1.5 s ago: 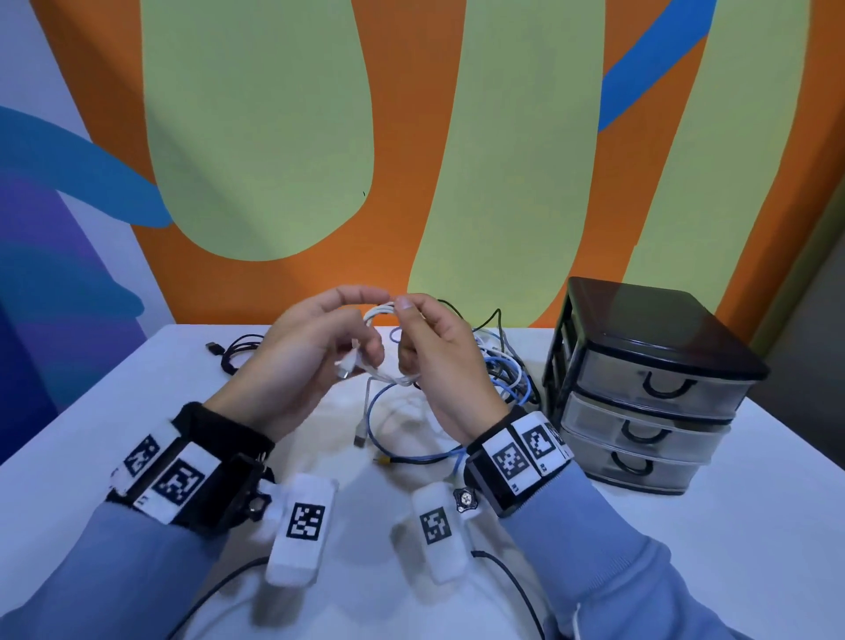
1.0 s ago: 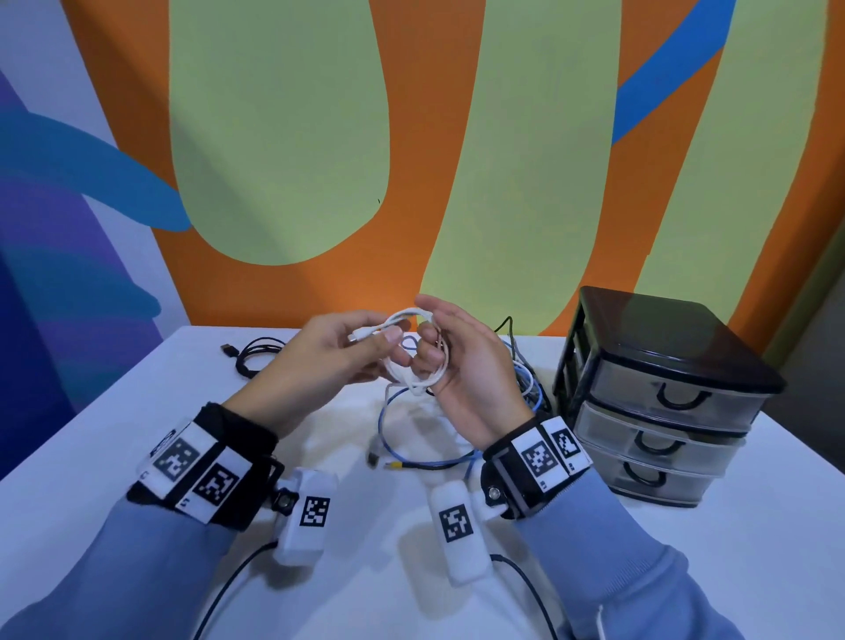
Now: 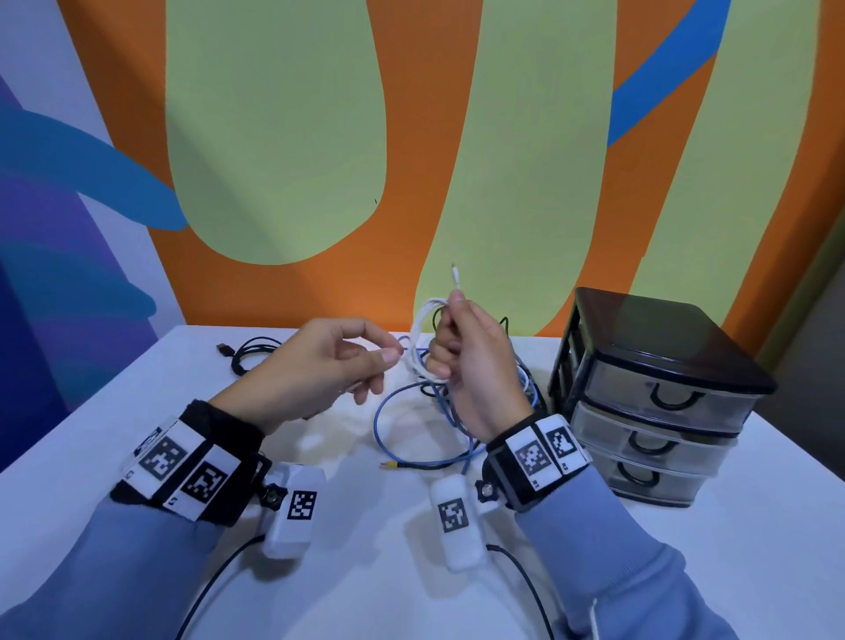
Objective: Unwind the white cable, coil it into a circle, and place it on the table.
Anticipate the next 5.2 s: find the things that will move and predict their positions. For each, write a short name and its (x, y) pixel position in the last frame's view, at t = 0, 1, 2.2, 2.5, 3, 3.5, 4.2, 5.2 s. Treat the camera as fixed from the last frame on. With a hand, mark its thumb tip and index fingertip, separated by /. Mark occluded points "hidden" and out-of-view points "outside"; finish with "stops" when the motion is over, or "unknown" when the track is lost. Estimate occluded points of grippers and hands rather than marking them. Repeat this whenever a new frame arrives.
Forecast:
white USB cable: (425, 339) (397, 357) (399, 340) (420, 348) (382, 353) (381, 344) (390, 348) (195, 368)
blue ethernet cable: (523, 384) (523, 384) (523, 384) (523, 384) (523, 384) (523, 384) (523, 384) (420, 386)
left hand: (397, 347)/(395, 357) (406, 349)/(413, 330) (335, 300)/(346, 300) (414, 363)/(411, 355) (372, 346)/(351, 313) (374, 328)/(359, 325) (379, 334)/(371, 315) (186, 342)/(174, 349)
right hand: (453, 297)/(452, 326) (410, 313)/(403, 335) (443, 305)/(441, 339) (438, 301)/(435, 339) (410, 314)/(403, 326) (409, 316)/(395, 308) (397, 319)/(397, 318) (382, 413)/(394, 405)

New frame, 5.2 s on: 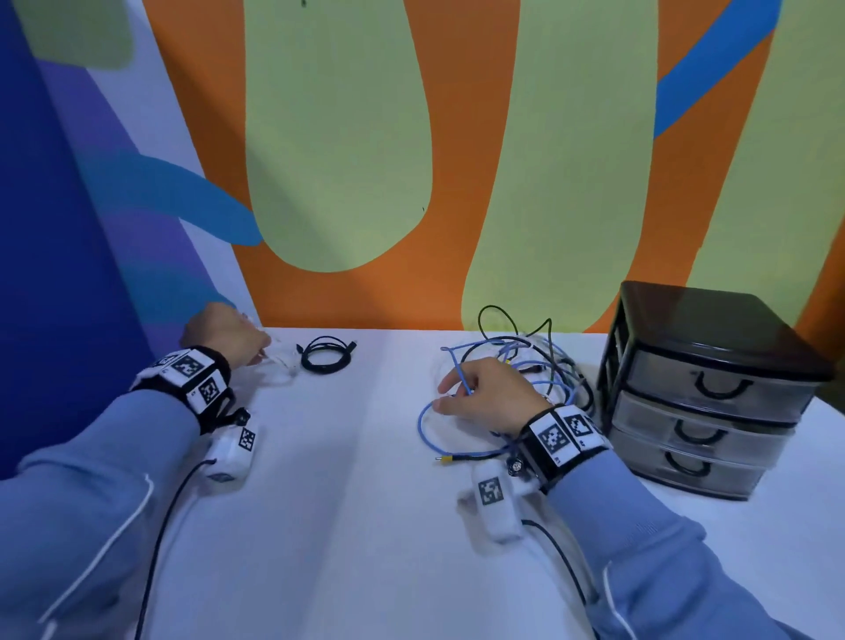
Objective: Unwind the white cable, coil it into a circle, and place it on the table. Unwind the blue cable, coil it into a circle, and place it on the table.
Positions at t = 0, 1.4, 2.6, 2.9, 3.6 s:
blue ethernet cable: (465, 375) (409, 246) (439, 296) (397, 245) (337, 205)
tangle of black, grey and blue cables: (518, 383) (518, 383) (472, 388) (469, 377) (472, 380)
left hand: (266, 340)/(256, 346) (333, 205)/(350, 219) (460, 295)/(461, 298) (301, 216)/(312, 228) (245, 231)/(258, 251)
right hand: (433, 402)/(443, 396) (461, 338)/(472, 379) (457, 334)/(478, 367) (471, 333)/(482, 365) (478, 348)/(489, 319)

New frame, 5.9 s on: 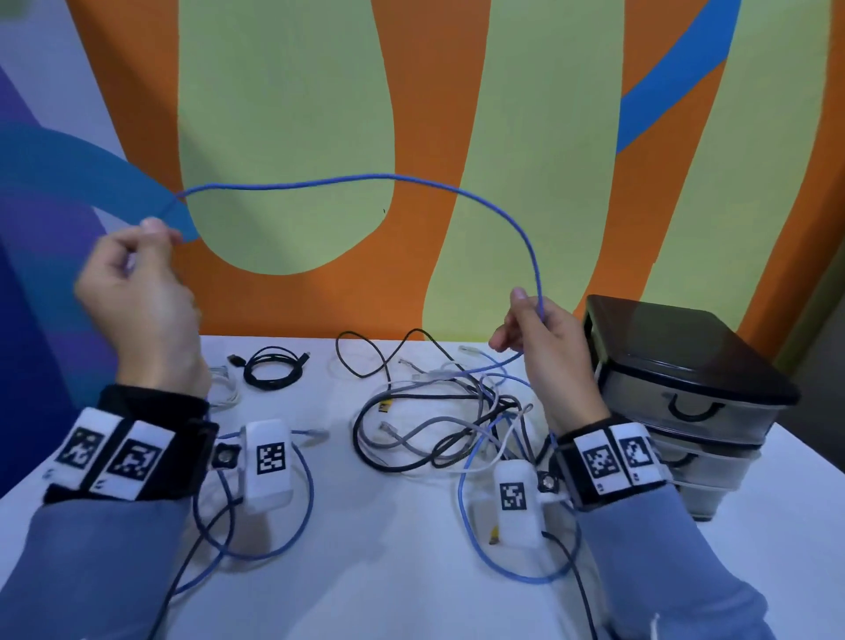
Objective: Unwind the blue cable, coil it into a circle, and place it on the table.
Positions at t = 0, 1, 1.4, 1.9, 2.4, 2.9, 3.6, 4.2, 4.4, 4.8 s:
blue ethernet cable: (357, 178) (422, 240) (429, 270) (485, 385) (416, 323) (465, 341) (425, 355) (435, 349) (465, 350) (446, 368)
left hand: (140, 215)/(165, 240) (309, 305)/(318, 329) (342, 347)/(340, 371) (468, 432)/(453, 452) (389, 293)/(363, 305) (421, 358)/(417, 367) (412, 318)/(369, 332) (372, 290)/(343, 317) (430, 359)/(413, 366) (413, 385)/(432, 383)
right hand: (522, 294)/(511, 329) (537, 281)/(505, 285) (545, 284)/(516, 270) (498, 288)/(468, 270) (452, 341)/(441, 366) (508, 281)/(468, 258) (450, 337)/(433, 362) (467, 316)/(438, 342) (489, 291)/(442, 276) (444, 325)/(424, 340)

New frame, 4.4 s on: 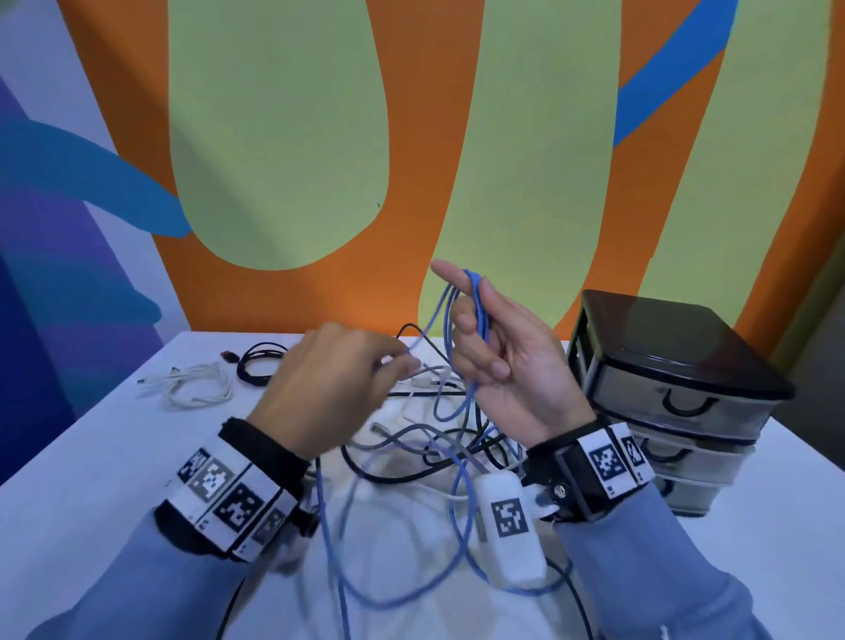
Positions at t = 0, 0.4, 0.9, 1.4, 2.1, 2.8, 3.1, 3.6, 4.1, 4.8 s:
blue ethernet cable: (457, 346) (437, 363) (441, 328) (461, 334) (492, 310) (445, 322) (448, 324) (438, 328) (441, 338) (431, 347)
left hand: (422, 355)/(405, 362) (404, 381)/(422, 378) (387, 321)/(386, 312) (429, 417)/(436, 424) (369, 359)/(367, 345) (379, 327)/(407, 302) (369, 296)/(393, 293) (381, 301)/(391, 306) (396, 312)/(405, 313) (423, 370)/(426, 363)
right hand: (480, 285)/(433, 270) (436, 320)/(416, 336) (474, 297)/(447, 308) (465, 299)/(440, 295) (514, 285)/(519, 334) (478, 283)/(485, 329) (494, 278)/(495, 324) (472, 284)/(480, 329) (467, 298)/(458, 343) (442, 307)/(446, 354)

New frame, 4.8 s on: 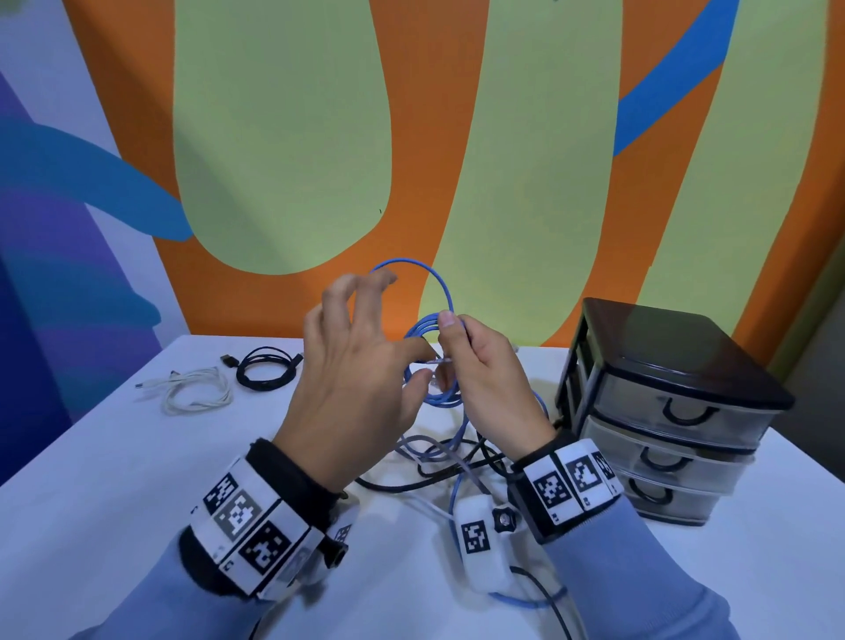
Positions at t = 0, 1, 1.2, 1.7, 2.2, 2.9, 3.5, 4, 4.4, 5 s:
blue ethernet cable: (433, 354) (421, 353) (450, 354) (505, 331) (499, 328) (435, 334) (423, 339) (453, 341) (427, 363) (404, 359)
left hand: (425, 376)/(427, 370) (429, 337)/(424, 352) (385, 286)/(389, 312) (396, 312)/(397, 343) (413, 330)/(442, 352) (449, 365)/(449, 382) (397, 307)/(405, 323) (342, 282)/(354, 286) (424, 342)/(431, 333) (404, 350)/(396, 319)
right hand: (444, 314)/(447, 361) (447, 321)/(418, 333) (470, 325)/(457, 351) (539, 302)/(521, 305) (526, 295)/(491, 290) (435, 315)/(408, 311) (450, 302)/(445, 340) (490, 294)/(485, 328) (448, 309)/(444, 342) (444, 310)/(389, 333)

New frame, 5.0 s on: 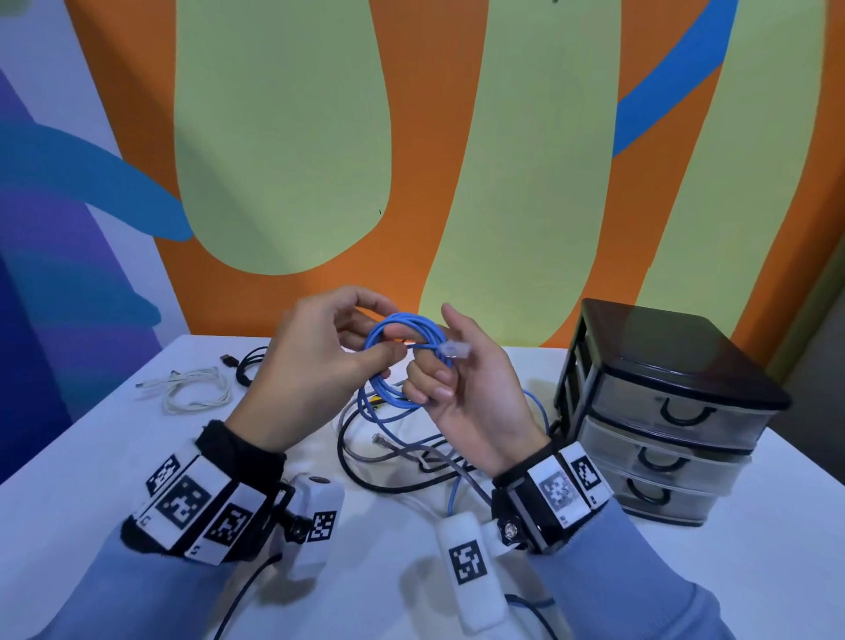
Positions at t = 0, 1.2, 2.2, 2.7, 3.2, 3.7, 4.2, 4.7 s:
blue ethernet cable: (403, 359) (393, 378) (353, 337) (371, 364) (383, 379) (406, 373) (418, 367) (410, 358)
left hand: (403, 350)/(395, 319) (380, 306)/(397, 330) (297, 280)/(306, 313) (325, 290)/(337, 319) (350, 297)/(348, 335) (368, 328)/(385, 328) (380, 325)/(384, 313) (384, 344)/(392, 339)
right hand: (442, 310)/(388, 332) (409, 332)/(410, 341) (433, 333)/(422, 346) (435, 320)/(426, 344) (431, 315)/(420, 339) (444, 314)/(432, 339) (438, 323)/(412, 327) (438, 316)/(410, 329)

